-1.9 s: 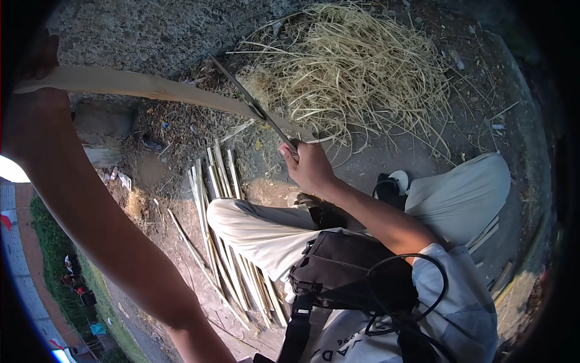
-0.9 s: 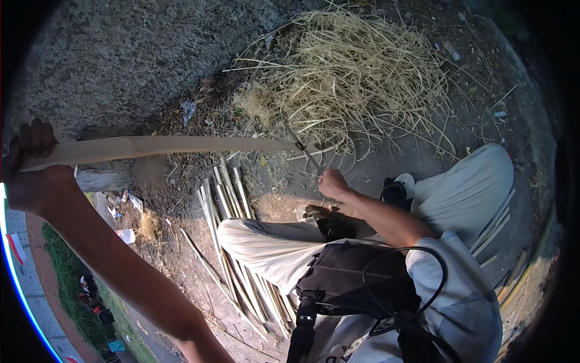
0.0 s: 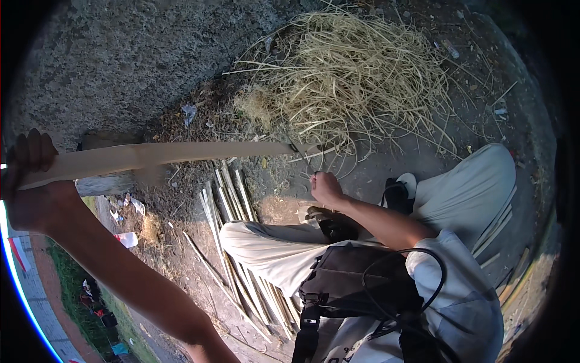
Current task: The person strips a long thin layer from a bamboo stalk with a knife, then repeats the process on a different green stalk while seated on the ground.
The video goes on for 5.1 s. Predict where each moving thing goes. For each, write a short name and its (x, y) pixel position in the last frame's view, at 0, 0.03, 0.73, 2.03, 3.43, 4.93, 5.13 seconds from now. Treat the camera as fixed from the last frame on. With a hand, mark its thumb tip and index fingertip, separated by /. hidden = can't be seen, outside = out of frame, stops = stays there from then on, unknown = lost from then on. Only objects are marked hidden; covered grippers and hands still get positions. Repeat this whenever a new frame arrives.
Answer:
flat bamboo strip: (172, 152) (170, 152) (137, 163) (157, 179) (159, 180) (166, 209) (163, 209)
long knife with wooden handle: (303, 158) (313, 157) (298, 155) (279, 164) (331, 173) (255, 176) (304, 172)
left hand: (10, 174)/(18, 181) (9, 172)/(18, 180) (18, 164)/(23, 183) (14, 194)/(24, 206) (29, 188)/(31, 201) (39, 259)/(41, 259) (35, 252)/(38, 253)
right hand: (311, 181)/(315, 182) (322, 182)/(325, 184) (308, 180)/(313, 181) (299, 187)/(304, 188) (345, 192)/(349, 193) (279, 196)/(284, 193) (322, 192)/(324, 191)

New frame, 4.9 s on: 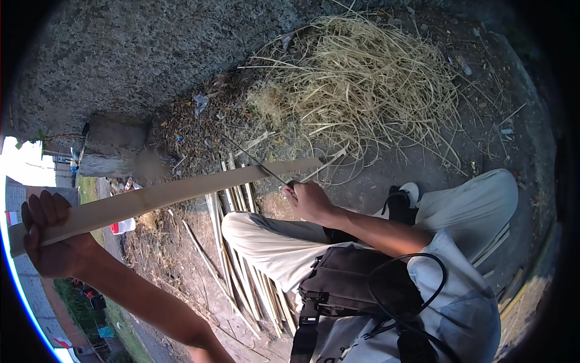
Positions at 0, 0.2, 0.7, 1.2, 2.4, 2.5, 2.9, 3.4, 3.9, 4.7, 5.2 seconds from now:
flat bamboo strip: (177, 191) (173, 191) (175, 185) (173, 182) (175, 175) (175, 176) (172, 177) (170, 183) (167, 183) (184, 203) (178, 203)
long knife with wooden handle: (266, 170) (313, 171) (319, 170) (322, 171) (291, 163) (293, 166) (294, 160) (298, 163) (323, 171) (285, 156) (304, 164)
left hand: (37, 229)/(39, 229) (33, 221)/(36, 222) (31, 215)/(33, 214) (32, 204)/(34, 208) (28, 199)/(30, 200) (28, 199)/(29, 200) (31, 201)/(32, 204) (38, 206)/(40, 209) (40, 208)/(41, 210) (46, 263)/(41, 255) (45, 266)/(40, 262)
right hand: (287, 192)/(292, 190) (329, 192)/(331, 192) (333, 190)/(336, 189) (333, 184)/(336, 184) (310, 187)/(312, 186) (320, 188)/(323, 189) (305, 185)/(309, 189) (306, 185)/(313, 192) (335, 191)/(338, 193) (306, 185)/(310, 185) (319, 188)/(322, 188)

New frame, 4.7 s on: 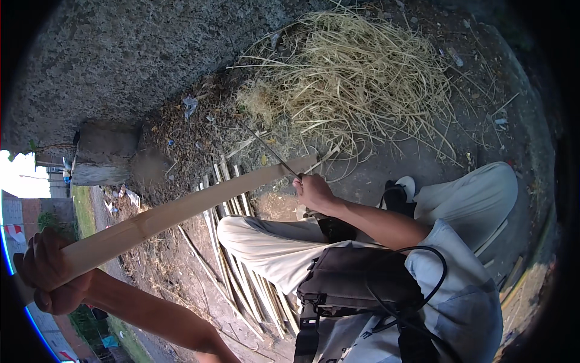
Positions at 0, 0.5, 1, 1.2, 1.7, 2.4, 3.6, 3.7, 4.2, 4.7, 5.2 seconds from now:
flat bamboo strip: (177, 211) (171, 212) (170, 208) (168, 210) (166, 209) (159, 198) (169, 178) (166, 179) (155, 187) (142, 193) (139, 187)
long knife with wooden handle: (277, 157) (297, 164) (327, 169) (324, 167) (333, 168) (311, 166) (311, 167) (291, 162) (258, 175) (199, 172) (203, 164)
left hand: (44, 280)/(38, 272) (43, 284)/(38, 280) (44, 278)/(38, 272) (50, 288)/(38, 270) (47, 280)/(39, 266) (26, 208)/(33, 226) (14, 180)/(26, 191) (17, 187)/(26, 199) (19, 214)/(25, 219) (18, 217)/(22, 218) (15, 205)/(20, 205)
right hand: (300, 185)/(304, 185) (313, 187)/(316, 187) (336, 192)/(339, 193) (336, 188)/(338, 188) (346, 185)/(347, 184) (319, 190)/(327, 194) (315, 177)/(320, 188) (300, 174)/(305, 182) (276, 190)/(281, 188) (250, 205)/(264, 208) (250, 205)/(266, 208)

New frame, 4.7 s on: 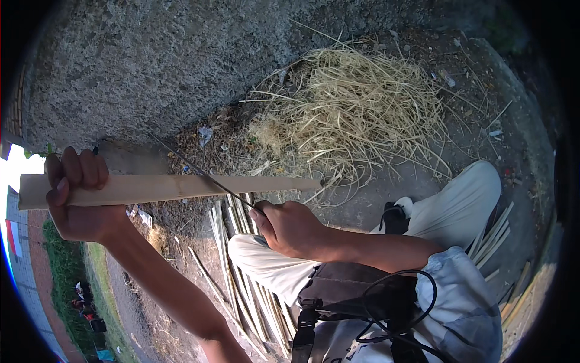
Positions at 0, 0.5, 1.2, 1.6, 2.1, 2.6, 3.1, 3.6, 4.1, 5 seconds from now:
flat bamboo strip: (177, 187) (177, 180) (184, 179) (184, 181) (192, 177) (194, 180) (194, 184) (203, 178) (193, 188) (184, 136)
long knife with wooden handle: (217, 184) (222, 176) (246, 162) (260, 178) (261, 178) (262, 181) (299, 187) (337, 191) (305, 181) (322, 178)
left hand: (64, 183)/(64, 188) (67, 171)/(67, 176) (64, 182)/(62, 177) (62, 181)/(58, 177) (64, 177)/(60, 176) (62, 183)/(58, 182) (63, 192)/(58, 188) (67, 185)/(62, 182) (61, 176)/(63, 166) (64, 81)/(91, 78)
right hand: (259, 213)/(271, 218) (259, 210)/(273, 216) (276, 195)/(282, 197) (282, 200)/(289, 204) (288, 197)/(296, 201) (292, 203)/(298, 205) (310, 199)/(317, 208) (340, 209)/(345, 210) (316, 194)/(322, 198) (331, 186)/(336, 191)

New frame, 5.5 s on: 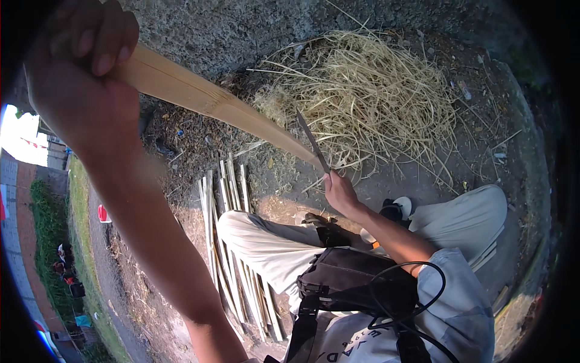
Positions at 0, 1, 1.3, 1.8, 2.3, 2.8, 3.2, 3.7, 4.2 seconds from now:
flat bamboo strip: (199, 95) (167, 241) (231, 226) (293, 183) (314, 178) (311, 178) (320, 179) stops
long knife with wooden handle: (316, 150) (404, 114) (429, 120) (471, 128) (446, 128) (442, 128) (447, 129) (449, 126) (450, 126)
right hand: (328, 176)/(330, 178) (390, 127)/(388, 134) (413, 121)/(409, 120) (456, 116)/(451, 115) (457, 118)/(448, 111) (453, 116)/(443, 110) (458, 124)/(450, 119) stops

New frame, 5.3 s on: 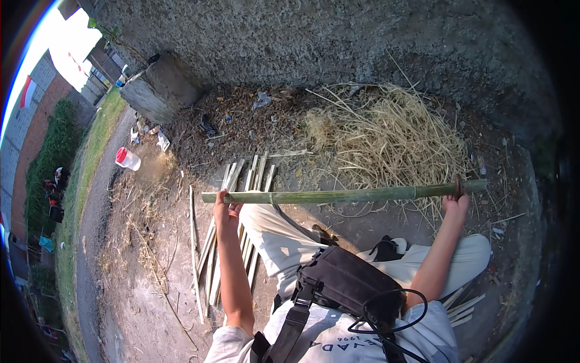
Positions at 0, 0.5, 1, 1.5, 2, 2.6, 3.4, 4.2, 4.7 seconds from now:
flat bamboo strip: (344, 196) (356, 179) (358, 191) (402, 133) (279, 86) (271, 83) (273, 86) (268, 120) (268, 122)
long knife with wooden handle: (458, 189) (462, 190) (468, 195) (484, 211) (433, 163) (346, 181) (326, 178) (312, 168) (312, 174)
left hand: (221, 188)/(225, 189) (240, 165)/(236, 170) (399, 202)/(413, 178) (374, 142)/(388, 128) (301, 118)/(300, 99) (268, 66)/(286, 82) (289, 71)/(283, 96) (248, 84)/(248, 106) (247, 84)/(247, 107)
right hand: (463, 187)/(460, 179) (475, 190)/(470, 184) (479, 193)/(472, 188) (480, 190)/(475, 185) (431, 166)/(426, 167) (355, 189)/(354, 193) (330, 195)/(331, 198) (319, 194)/(321, 198) (320, 196)/(322, 201)

